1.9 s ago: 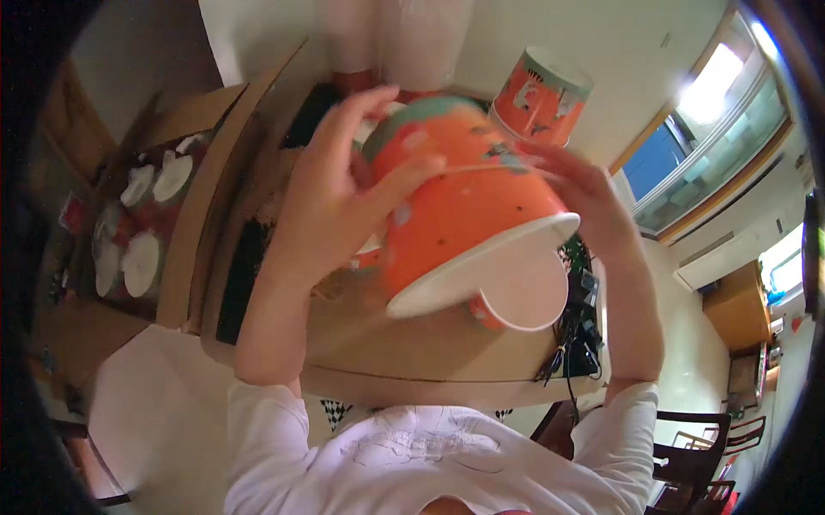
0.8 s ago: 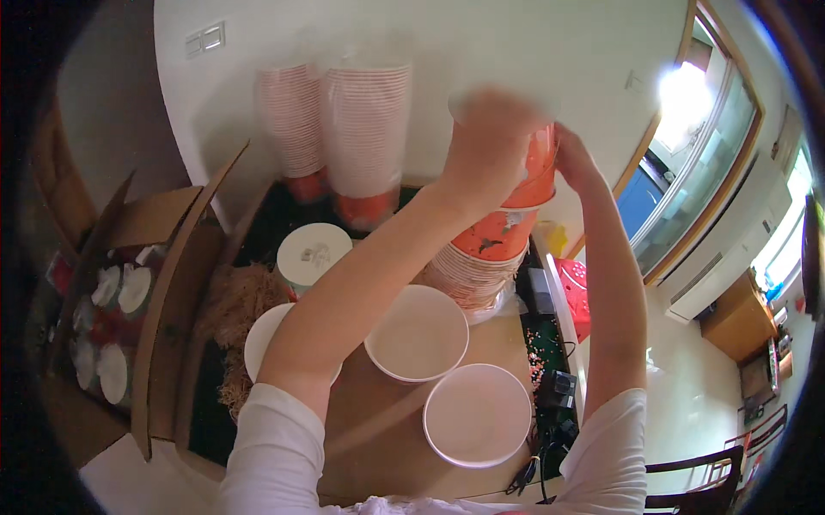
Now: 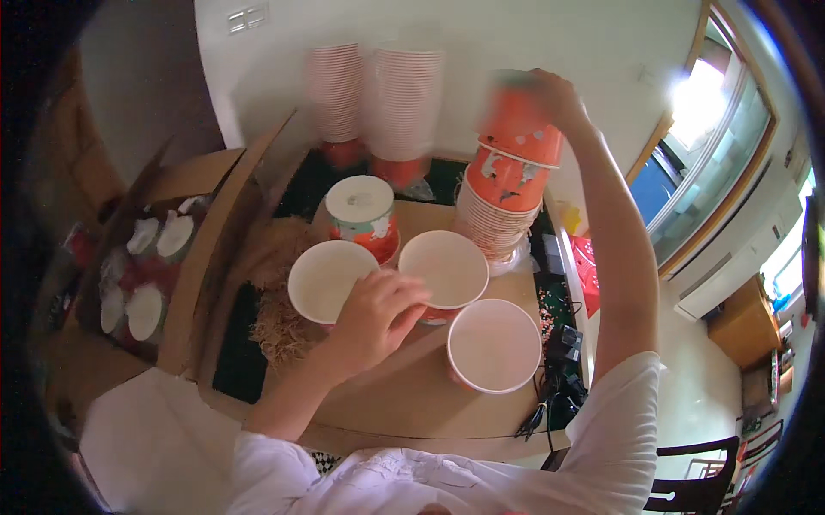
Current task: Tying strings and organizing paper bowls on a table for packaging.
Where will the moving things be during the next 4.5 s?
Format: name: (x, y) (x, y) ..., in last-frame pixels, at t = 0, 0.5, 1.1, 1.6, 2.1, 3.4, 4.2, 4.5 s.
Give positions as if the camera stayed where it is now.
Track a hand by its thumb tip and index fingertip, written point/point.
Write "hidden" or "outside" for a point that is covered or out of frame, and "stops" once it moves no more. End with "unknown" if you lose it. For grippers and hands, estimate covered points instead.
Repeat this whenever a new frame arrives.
orange paper bowl with green base: (522, 118) (507, 154) (506, 163) stops
piece of tan twine: hidden hidden hidden hidden (326, 357) hidden (402, 403) (400, 408)
left hand: (415, 312)/(424, 298) (342, 388)/(343, 381) (308, 382)/(307, 379) (273, 368)/(270, 370) (323, 362)/(318, 358) (274, 348)/(273, 336) (397, 404)/(392, 407) (391, 405)/(384, 411)
right hand: (529, 84)/(531, 70) (538, 154)/(536, 126) (467, 383)/(468, 360) (428, 400)/(420, 384) (335, 369)/(331, 355) (500, 453)/(520, 412) (407, 412)/(407, 408) (407, 414)/(410, 410)

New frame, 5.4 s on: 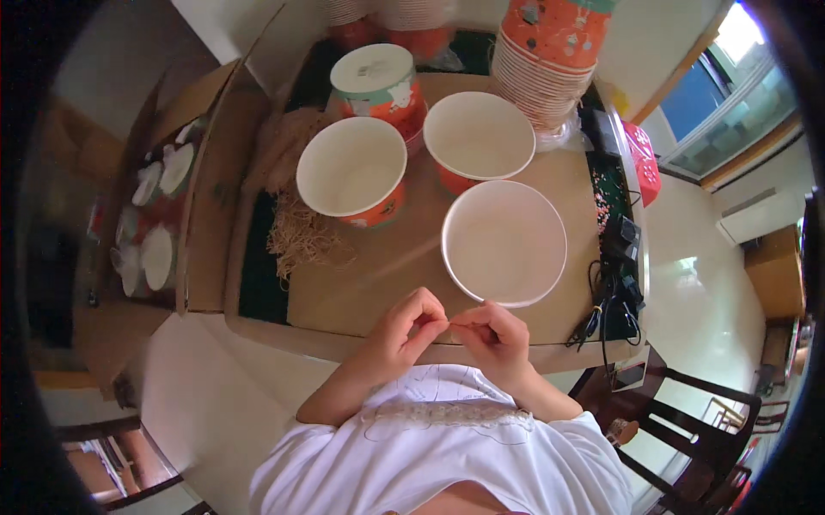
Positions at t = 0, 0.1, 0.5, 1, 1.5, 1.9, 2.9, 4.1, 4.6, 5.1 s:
orange paper bowl with white interior: (504, 243) (504, 243) (504, 243) (503, 244) (482, 278) (445, 310) (416, 302) (443, 240) (432, 236) (437, 238)
piece of tan twine: (450, 323) (453, 325) (465, 329) (513, 318) hidden hidden (503, 330) hidden (492, 309) (495, 323)
left hand: (443, 324)/(440, 321) (447, 326)/(443, 323) (458, 331)/(457, 325) (488, 306)/(494, 292) (451, 292)/(455, 275) (416, 303)/(451, 253) (387, 278)/(394, 266) (473, 266)/(480, 246) (469, 278)/(477, 260) (473, 284)/(479, 268)
right hand: (457, 328)/(460, 326) (459, 329)/(462, 327) (469, 333)/(475, 327) (535, 316)/(541, 313) (528, 299)/(534, 297) (503, 271)/(503, 271) (493, 261)/(492, 262) (484, 285)/(487, 280) (489, 274)/(494, 271) (488, 281)/(493, 274)

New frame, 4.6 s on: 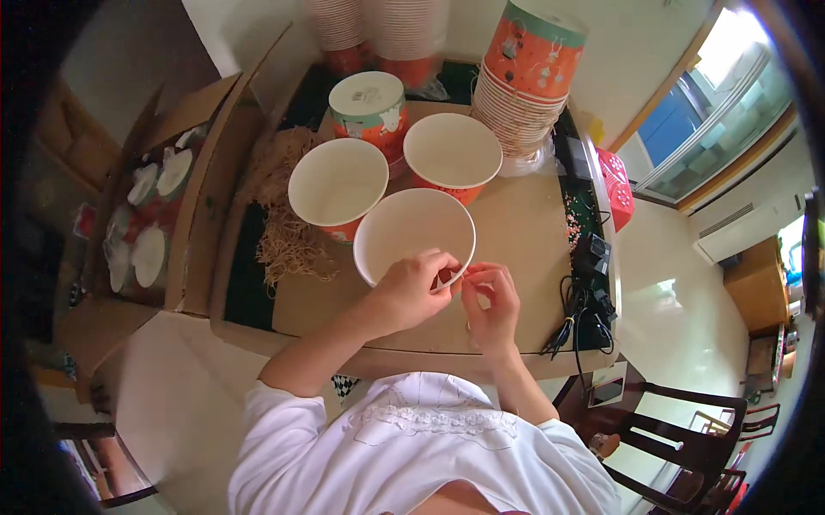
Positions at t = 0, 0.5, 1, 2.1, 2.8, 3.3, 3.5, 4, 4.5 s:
orange paper bowl with white interior: (414, 245) (418, 246) (418, 251) (403, 268) (410, 258) (416, 256) (394, 273) stops
piece of tan twine: (468, 315) (471, 329) (474, 326) (427, 346) (409, 345) (412, 343) (412, 339) (417, 329) (411, 329)
left hand: (446, 286)/(453, 270) (450, 293)/(455, 278) (458, 282)/(455, 281) (464, 293)/(461, 286) (464, 288)/(457, 284) (461, 291)/(458, 285) (459, 278)/(458, 279) (454, 266)/(456, 274) (447, 278)/(449, 280)
right hand: (465, 284)/(469, 280) (464, 290)/(468, 284) (472, 297)/(475, 290) (472, 275)/(472, 267) (473, 268)/(469, 263) (472, 273)/(469, 268) (468, 276)/(468, 271) (466, 278)/(465, 272) (465, 282)/(460, 272)

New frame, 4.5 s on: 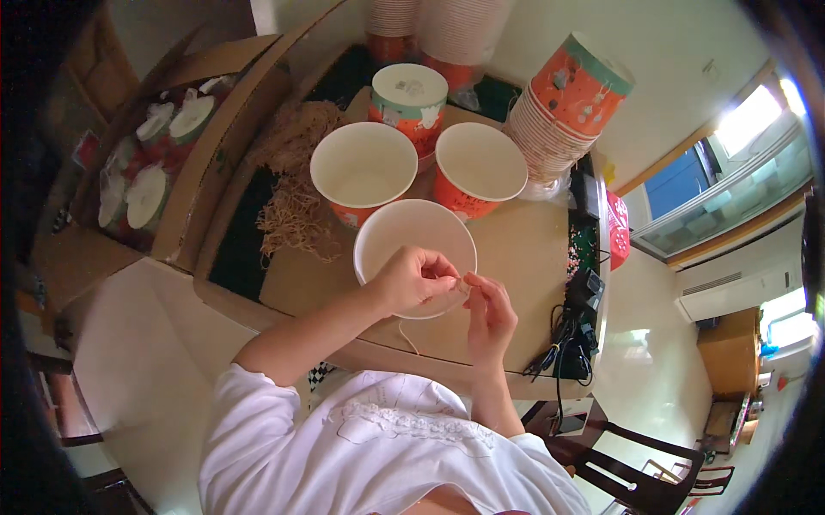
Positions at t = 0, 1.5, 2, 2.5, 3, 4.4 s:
piece of tan twine: (409, 327) (418, 328) (420, 329) (440, 303) (445, 296) (448, 290)
left hand: (455, 283)/(455, 286) (445, 263)/(446, 264) (449, 271)/(449, 267) (442, 282)/(442, 257) (450, 277)/(446, 274) (452, 275)/(443, 279)

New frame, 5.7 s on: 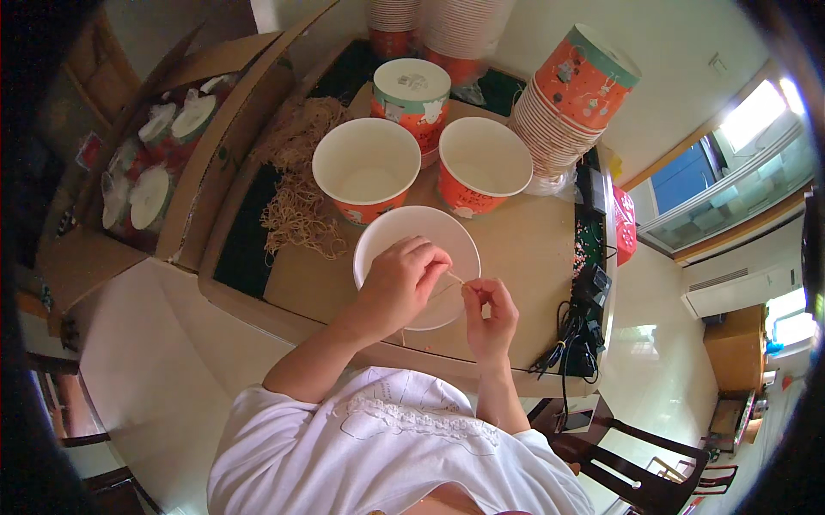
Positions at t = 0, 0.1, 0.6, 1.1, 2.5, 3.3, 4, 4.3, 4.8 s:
orange paper bowl with white interior: (416, 268) (416, 268) (416, 268) (416, 268) (416, 268) (416, 268) (444, 285) (441, 299) (435, 269)
piece of tan twine: (446, 288) (445, 288) (455, 284) (465, 287) (439, 289) (457, 281) (492, 319) (463, 296) (459, 274)
left hand: (443, 269)/(446, 259) (445, 269)/(448, 256) (454, 274)/(446, 275) (455, 287)/(448, 283) (432, 265)/(431, 261) (444, 295)/(443, 276) (405, 328)/(406, 330) (384, 305)/(384, 304) (397, 282)/(431, 264)
right hand: (466, 288)/(470, 289) (467, 289)/(469, 288) (464, 292)/(465, 290) (471, 296)/(473, 289) (532, 282)/(532, 274) (457, 285)/(460, 280) (632, 269)/(623, 264) (613, 263)/(602, 245) (550, 283)/(550, 271)

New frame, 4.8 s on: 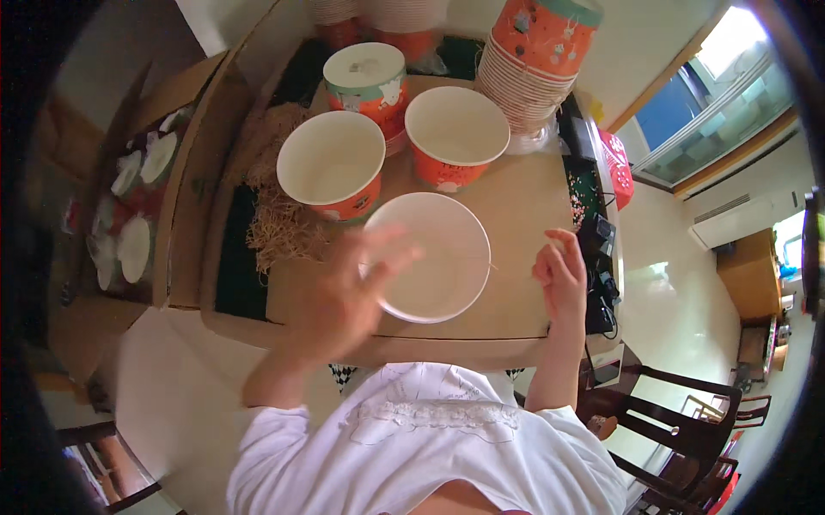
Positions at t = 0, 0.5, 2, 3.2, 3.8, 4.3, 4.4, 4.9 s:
orange paper bowl with white interior: (425, 257) (425, 232) (432, 236) (426, 234) (427, 233) (427, 233) (427, 233) (417, 234)
piece of tan twine: (451, 259) (429, 254) (420, 242) (428, 248) (424, 254) (424, 247) (422, 247) (444, 275)
left hand: (389, 279)/(420, 254) (448, 290)/(453, 274) (446, 284)/(445, 273) (455, 285)/(456, 267) (471, 338)/(486, 321) (460, 301)/(452, 303) (458, 300)/(451, 299) (445, 292)/(453, 271)
right hand: (552, 245)/(549, 232) (474, 292)/(476, 286) (453, 313)/(458, 309) (469, 284)/(465, 281) (479, 331)/(471, 331) (460, 312)/(457, 309) (460, 311)/(457, 310) (461, 287)/(463, 286)

